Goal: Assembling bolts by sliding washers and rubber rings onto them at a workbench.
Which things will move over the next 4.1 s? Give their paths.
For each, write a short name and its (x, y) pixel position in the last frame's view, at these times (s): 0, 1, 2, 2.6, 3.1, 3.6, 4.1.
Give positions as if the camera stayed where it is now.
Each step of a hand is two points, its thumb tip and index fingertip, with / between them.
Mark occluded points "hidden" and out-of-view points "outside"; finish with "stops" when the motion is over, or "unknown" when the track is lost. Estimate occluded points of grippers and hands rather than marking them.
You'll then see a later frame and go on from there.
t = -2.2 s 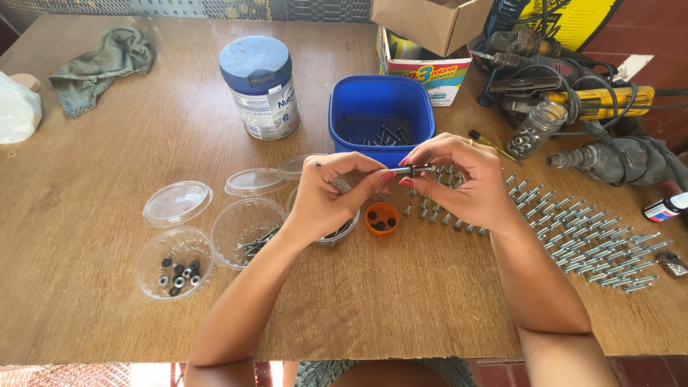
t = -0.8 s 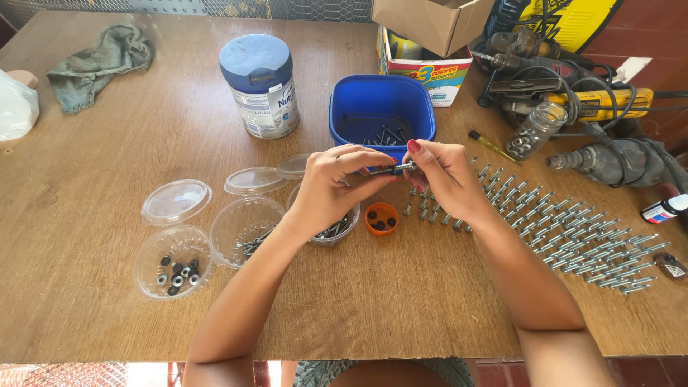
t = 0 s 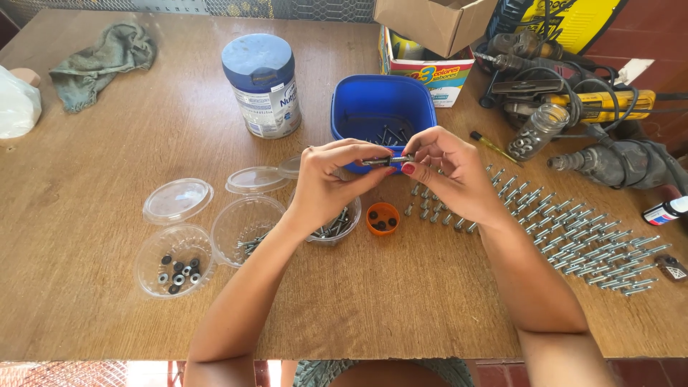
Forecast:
right hand: (404, 167)/(404, 151) (417, 155)/(405, 158) (415, 151)/(402, 166) (404, 174)/(405, 157) (411, 157)/(404, 180) (403, 172)/(404, 158) (406, 162)/(398, 173)

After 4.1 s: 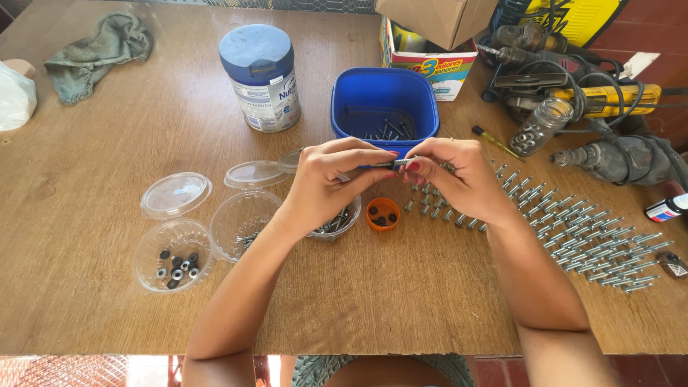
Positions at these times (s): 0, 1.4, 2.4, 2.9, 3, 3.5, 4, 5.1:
silver screw: (396, 162) (398, 163) (410, 159) (403, 156) (404, 155) (410, 155) (407, 156) (403, 159)
left hand: (388, 172)/(394, 157) (390, 171)/(395, 158) (391, 164)/(402, 155) (384, 162)/(384, 145) (385, 162)/(383, 145) (380, 161)/(400, 155) (387, 164)/(387, 149) (393, 167)/(396, 151)
right hand: (409, 158)/(400, 169) (418, 152)/(406, 179) (423, 138)/(413, 181) (404, 156)/(412, 148) (406, 159)/(409, 146) (420, 140)/(405, 173) (405, 156)/(403, 152) (407, 155)/(400, 157)

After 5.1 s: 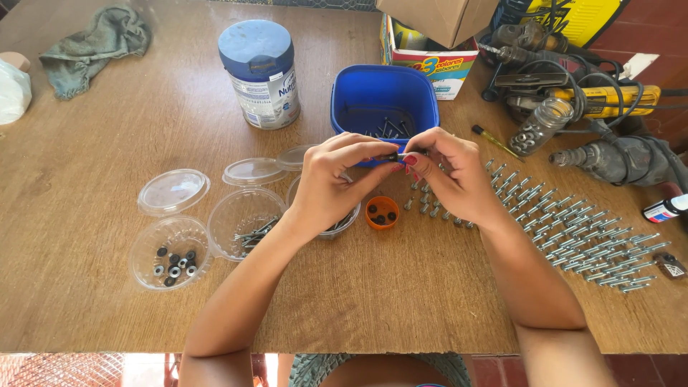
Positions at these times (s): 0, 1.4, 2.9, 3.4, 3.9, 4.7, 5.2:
silver screw: (404, 157) (407, 160) (415, 154) (409, 166) (409, 152) (391, 158) (344, 177)
black rubber sealing washer: (393, 157) (398, 162) (393, 158) (389, 155) (385, 152) (309, 183) (150, 245)
left hand: (394, 165)/(397, 149) (394, 168)/(402, 155) (393, 168)/(395, 150) (393, 170)/(401, 157) (386, 158)/(389, 143) (312, 189)/(316, 174) (156, 254)/(146, 245)
right hand: (408, 154)/(401, 155) (413, 143)/(408, 176) (411, 157)/(410, 148) (412, 148)/(415, 185) (403, 154)/(402, 144) (391, 158)/(391, 150) (355, 178)/(355, 171)

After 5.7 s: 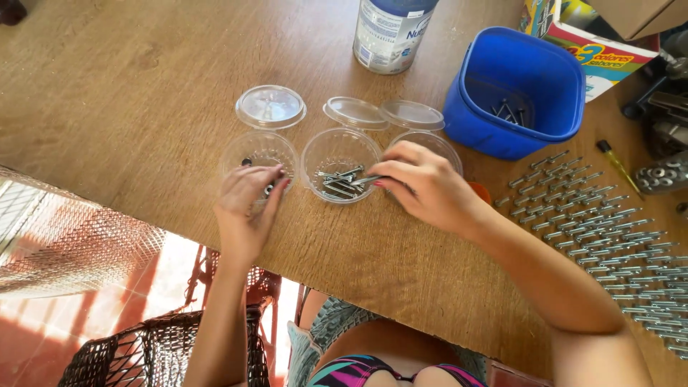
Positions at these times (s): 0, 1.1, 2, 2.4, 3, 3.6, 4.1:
silver screw: (368, 180) (358, 167) stops
silver screw with black washer: hidden hidden (552, 165) (586, 162) (592, 158) (601, 177) (605, 160)
left hand: (287, 182)/(284, 173) (431, 171)/(434, 175) (526, 157)/(523, 162) (563, 162)/(577, 151) (569, 156)/(581, 153) (580, 172)/(598, 167) (577, 157)/(595, 153)
right hand: (377, 177)/(369, 175) (521, 177)/(514, 168) (551, 183)/(563, 142) (582, 176)/(603, 153) (598, 173)/(618, 161) (623, 173)/(593, 197) (598, 174)/(626, 154)

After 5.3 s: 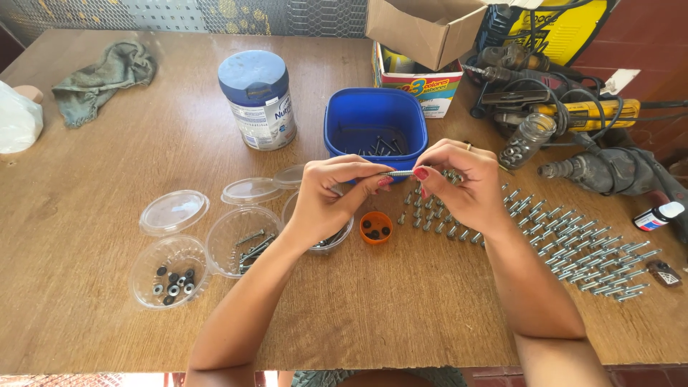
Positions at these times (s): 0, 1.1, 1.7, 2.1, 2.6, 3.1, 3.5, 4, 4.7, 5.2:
left hand: (384, 181)/(393, 172) (386, 183)/(395, 175) (380, 176)/(389, 169) (390, 185)/(400, 177) (378, 174)/(384, 165) (388, 182)/(392, 172) (377, 171)/(382, 164) (387, 184)/(393, 176) (385, 180)/(391, 172) (376, 173)/(381, 165)
right hand: (416, 169)/(413, 170) (416, 164)/(420, 199) (406, 176)/(412, 160) (416, 165)/(422, 198) (407, 172)/(411, 152) (415, 158)/(419, 200) (395, 173)/(401, 152) (412, 168)/(417, 206) (407, 169)/(402, 172) (400, 174)/(405, 149)

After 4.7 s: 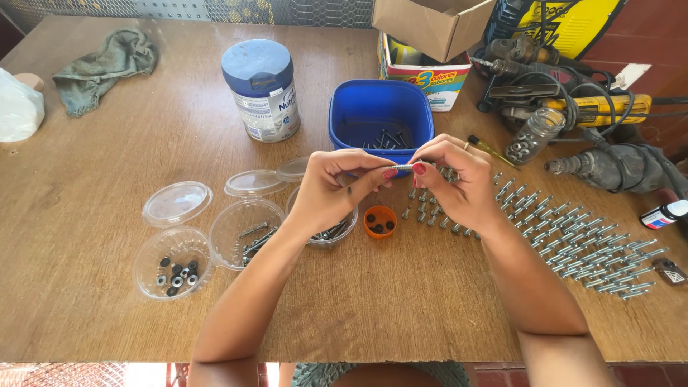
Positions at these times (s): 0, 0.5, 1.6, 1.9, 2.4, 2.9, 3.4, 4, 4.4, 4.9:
silver screw with black washer: (404, 167) (405, 157) (399, 165) (388, 175) (386, 173) (386, 175) (388, 171) (391, 171) (392, 172) (400, 170)
left hand: (391, 174)/(398, 166) (382, 167)/(388, 158) (397, 179)/(399, 151) (399, 183)/(403, 166) (396, 183)/(397, 167) (395, 181)/(399, 170) (393, 180)/(398, 166) stops
right hand: (414, 163)/(409, 166) (407, 168)/(413, 142) (428, 153)/(421, 191) (417, 160)/(411, 193) (409, 167)/(401, 167) (410, 164)/(401, 180) (416, 155)/(404, 179) (407, 181)/(406, 164) (412, 161)/(404, 181) (410, 178)/(408, 161)

